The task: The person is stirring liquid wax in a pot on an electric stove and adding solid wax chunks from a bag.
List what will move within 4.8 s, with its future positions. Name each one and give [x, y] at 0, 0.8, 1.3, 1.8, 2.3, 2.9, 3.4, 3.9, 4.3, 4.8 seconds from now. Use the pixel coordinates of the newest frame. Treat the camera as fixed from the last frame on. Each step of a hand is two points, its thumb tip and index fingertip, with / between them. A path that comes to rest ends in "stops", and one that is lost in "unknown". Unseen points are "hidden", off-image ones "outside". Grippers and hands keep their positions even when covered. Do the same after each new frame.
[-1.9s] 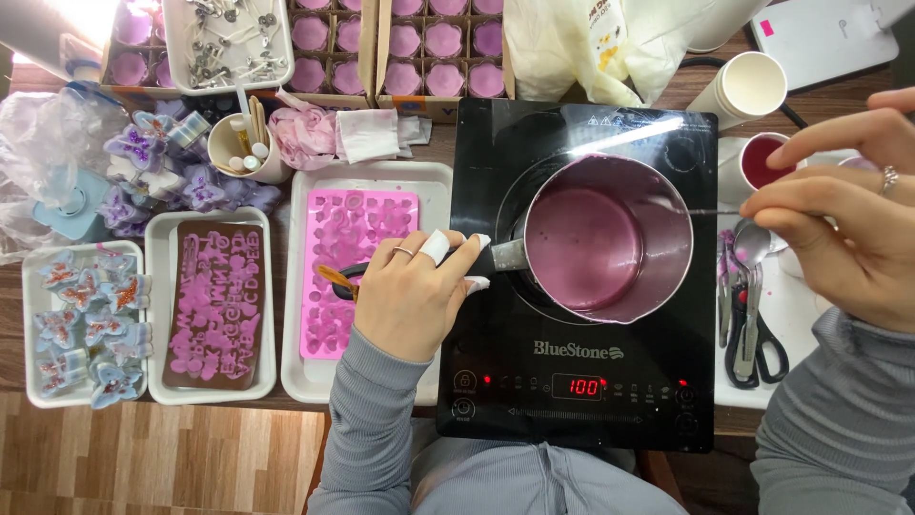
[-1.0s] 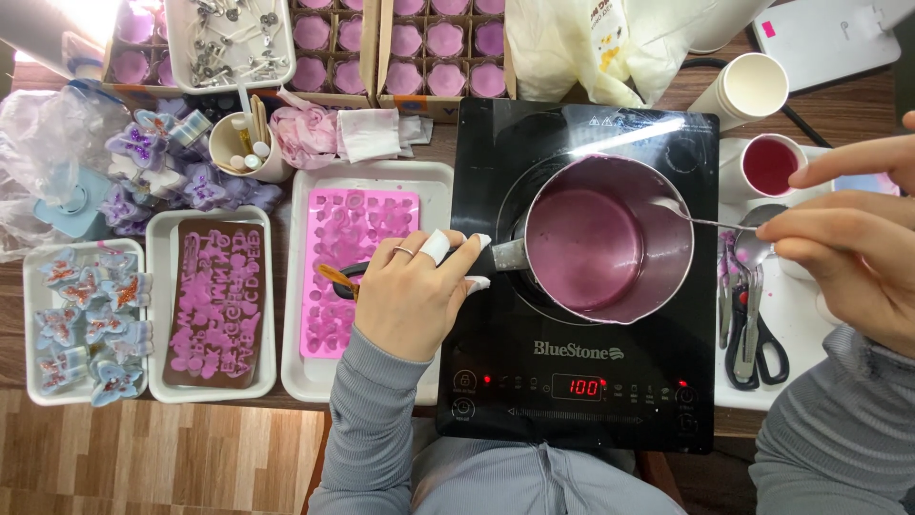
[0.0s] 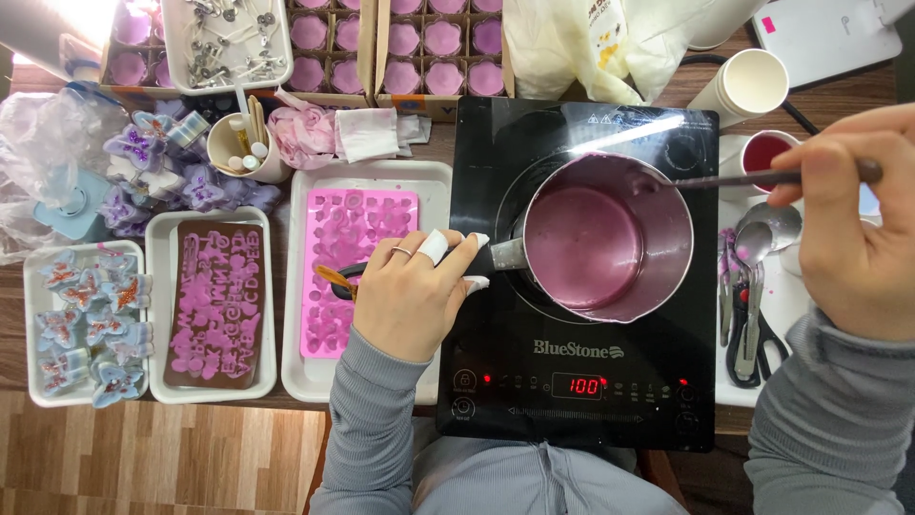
long metal spoon: [743, 179] [740, 161] [711, 180] [729, 166] [737, 161] [735, 130] [670, 124] [720, 157] [646, 182] [697, 197]
right hand: [809, 159]/[802, 178] [842, 172]/[809, 174] [815, 167]/[779, 187] [834, 156]/[796, 174] [836, 166]/[804, 172] [857, 145]/[808, 149] [774, 75]/[731, 104] [832, 121]/[790, 156] [698, 144]/[683, 171] [752, 136]/[738, 159]

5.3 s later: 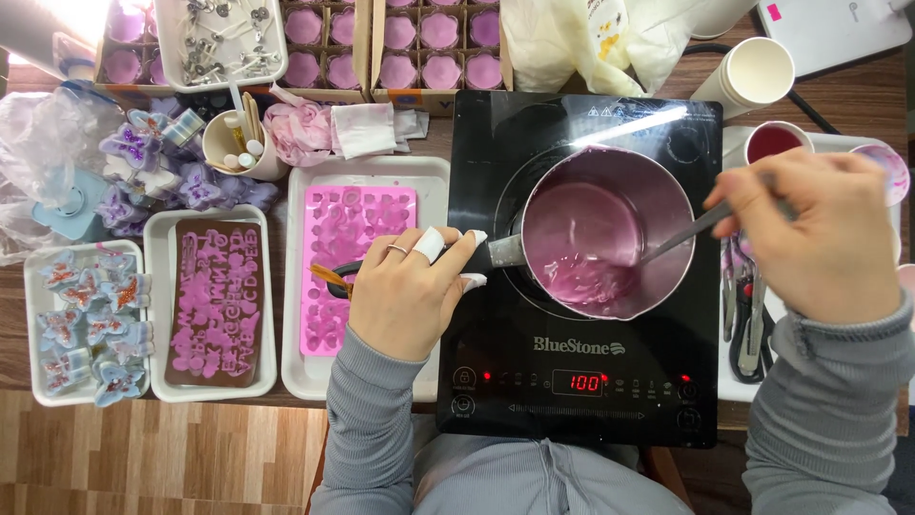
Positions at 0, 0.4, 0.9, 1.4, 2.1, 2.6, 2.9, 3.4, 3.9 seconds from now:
long metal spoon: [686, 233] [629, 217] [639, 233] [658, 240] [653, 194] [655, 208] [679, 252] [654, 276] [627, 286]
right hand: [731, 173]/[718, 197] [658, 193]/[646, 205] [679, 195]/[666, 215] [703, 193]/[692, 215] [683, 174]/[674, 190] [656, 203]/[655, 210] [696, 236]/[704, 248] [673, 272]/[672, 270] [650, 287]/[639, 286]

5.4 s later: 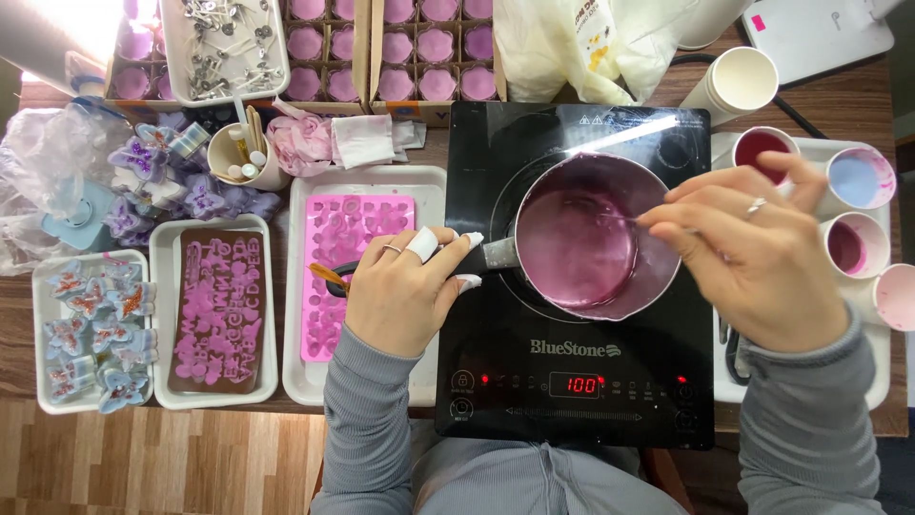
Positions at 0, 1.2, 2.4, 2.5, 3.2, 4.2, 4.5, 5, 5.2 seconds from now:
long metal spoon: [636, 222] [613, 250] [577, 248] stops
printed plastic bag of wax chunks: [592, 37] [592, 37] [592, 37] [592, 37] [592, 37] outside outside outside outside
left hand: [464, 277]/[467, 238] [473, 272]/[467, 230] [522, 306]/[533, 271] [521, 311]/[533, 275] [527, 246]/[540, 197] [543, 101]/[534, 55] [549, 99]/[541, 42] outside/[542, 26] outside/[500, 3]
right hand: [656, 229]/[652, 225] [642, 293]/[643, 269] [580, 382]/[592, 354] [584, 384]/[597, 357] [611, 124]/[614, 92] [565, 41]/[585, 31] [595, 9]/[608, 14] outside outside

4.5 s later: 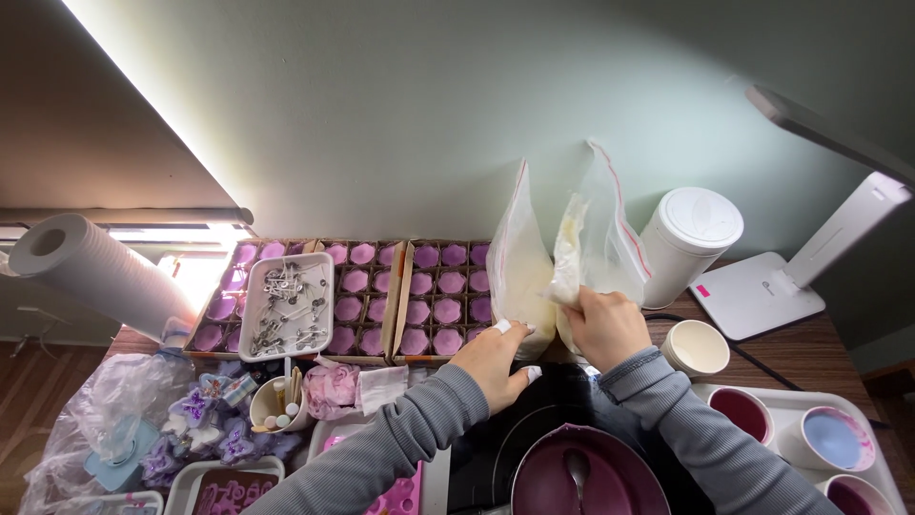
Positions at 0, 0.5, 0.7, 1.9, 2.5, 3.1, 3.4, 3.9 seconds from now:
printed plastic bag of wax chunks: [569, 265] [570, 266] [538, 303] [509, 461] [538, 438] [572, 434] [572, 425] [510, 422]
left hand: [537, 371]/[527, 328] [507, 316]/[526, 321] [465, 319]/[492, 315] [445, 369]/[456, 332] [498, 358]/[482, 312] [512, 391]/[491, 344] [513, 389]/[490, 351] [440, 369]/[430, 345]
right hand: [566, 305]/[577, 307] [604, 316]/[591, 296] [594, 356]/[584, 330] [622, 465]/[588, 471] [648, 437]/[604, 423] [640, 454]/[611, 444] [640, 461]/[619, 458] outside

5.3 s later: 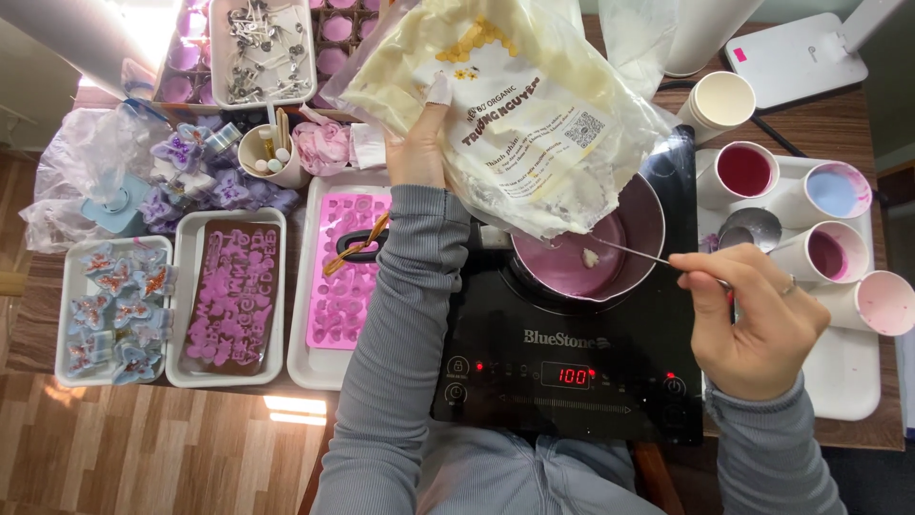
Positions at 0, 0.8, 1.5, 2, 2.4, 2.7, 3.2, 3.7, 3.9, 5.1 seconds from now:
long metal spoon: [643, 255] [673, 272] [722, 316] [643, 273] [648, 278] [659, 291] [671, 269] [677, 291] [698, 292] [676, 295]
printed plastic bag of wax chunks: [508, 114] [530, 134] [507, 136] [516, 136] [516, 124] [514, 120] [521, 128] [521, 130] [518, 129] [509, 110]
left hand: [442, 91]/[403, 65] [458, 118]/[435, 94] [442, 125]/[431, 114] [454, 119]/[454, 106] [453, 108]/[421, 81] [452, 107]/[419, 76] [459, 111]/[441, 76] [460, 114]/[441, 82] [457, 112]/[431, 78] [451, 101]/[406, 65]
right hand: [689, 256]/[686, 253] [749, 298]/[737, 296] [793, 378]/[831, 372] [658, 313]/[665, 292] [715, 322]/[711, 298] [750, 347]/[744, 319] [725, 310]/[724, 290] [759, 335]/[752, 312] [805, 333]/[791, 314] [758, 326]/[752, 310]

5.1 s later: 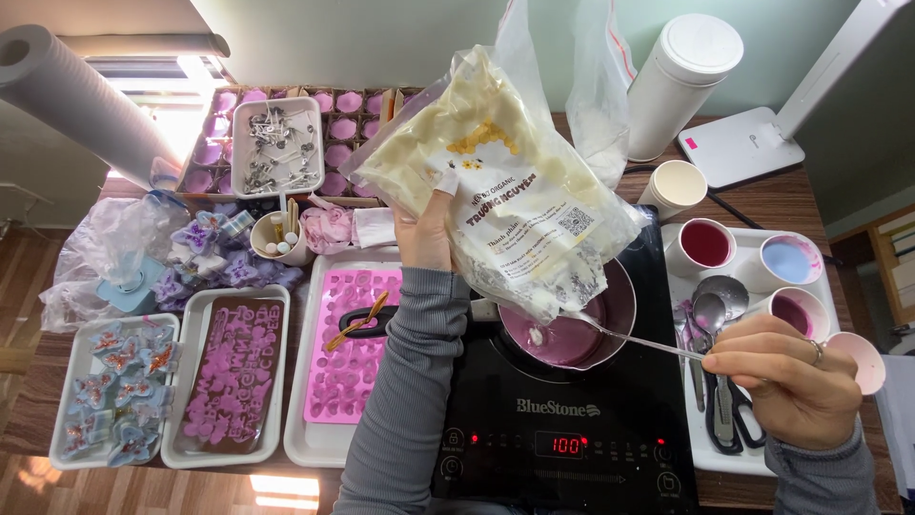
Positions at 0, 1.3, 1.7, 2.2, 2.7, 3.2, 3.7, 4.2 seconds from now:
long metal spoon: [650, 343] [700, 294] [657, 258] [676, 248] [679, 251] [692, 235] [660, 241] [648, 252]
printed plastic bag of wax chunks: [497, 189] [506, 192] [518, 192] [531, 195] [525, 193] [528, 193] [525, 186] [529, 183]
left hand: [449, 183]/[411, 154] [435, 188]/[457, 177] [450, 200]/[475, 187] [463, 194]/[489, 179] [460, 194]/[468, 180] [477, 180]/[479, 166] stops
right hand: [725, 370]/[720, 356] [817, 349]/[797, 339] [691, 293]/[690, 285] [719, 272]/[711, 266] [737, 266]/[720, 258] [767, 247]/[729, 243] [733, 254]/[705, 250] [724, 258]/[698, 257]

